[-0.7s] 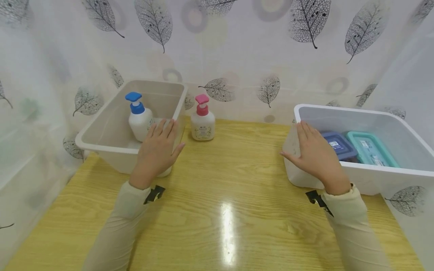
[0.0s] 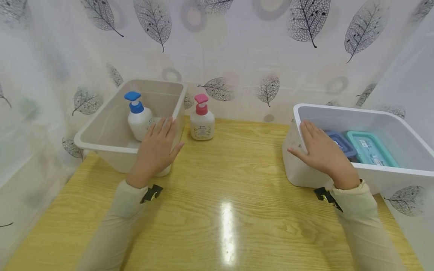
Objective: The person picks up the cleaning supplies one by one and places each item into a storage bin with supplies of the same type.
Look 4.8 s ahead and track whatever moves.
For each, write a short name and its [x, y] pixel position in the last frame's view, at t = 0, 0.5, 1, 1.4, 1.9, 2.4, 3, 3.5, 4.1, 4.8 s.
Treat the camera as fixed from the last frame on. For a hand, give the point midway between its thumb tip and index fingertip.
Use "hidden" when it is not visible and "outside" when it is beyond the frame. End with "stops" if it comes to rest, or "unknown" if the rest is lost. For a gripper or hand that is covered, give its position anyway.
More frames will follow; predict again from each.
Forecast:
left hand: [179, 132] [191, 132] [208, 126] [206, 119] [203, 105] [197, 98] [194, 101] [196, 99] [197, 99] [202, 101]

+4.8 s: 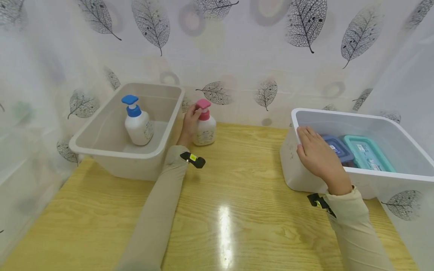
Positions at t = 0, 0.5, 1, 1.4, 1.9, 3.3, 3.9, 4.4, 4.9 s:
white pump bottle with pink top: [204, 126] [205, 127] [206, 128] [206, 129] [207, 130] [211, 129] stops
left hand: [200, 104] [206, 106] [207, 105] [208, 106] [210, 107] [211, 107] [216, 107] stops

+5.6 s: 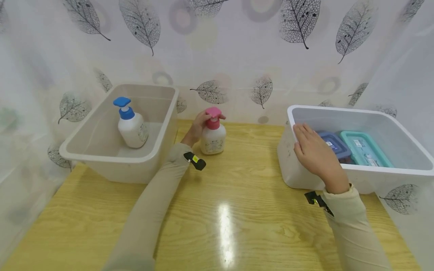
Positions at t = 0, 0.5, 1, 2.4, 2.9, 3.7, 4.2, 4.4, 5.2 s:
white pump bottle with pink top: [213, 135] [213, 134] [213, 135] [227, 130] [235, 124] [229, 104] [205, 88] [193, 86] [144, 89]
left hand: [217, 114] [220, 114] [221, 114] [234, 100] [245, 92] [239, 66] [213, 43] [199, 39] [141, 44]

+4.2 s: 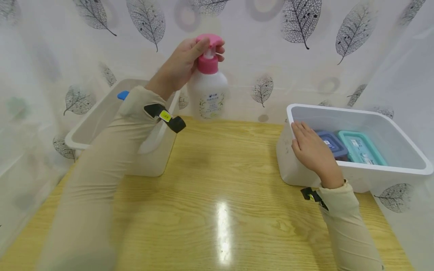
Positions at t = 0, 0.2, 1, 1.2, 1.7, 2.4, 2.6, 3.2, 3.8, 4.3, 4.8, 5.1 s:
white pump bottle with pink top: [208, 84] [196, 81] [149, 83] [145, 85] [142, 97] [146, 112] [147, 115] [150, 122] stops
left hand: [217, 41] [203, 37] [148, 40] [143, 43] [144, 61] [145, 83] [148, 88] [153, 98] [158, 105] [153, 101] [153, 93] [151, 91]

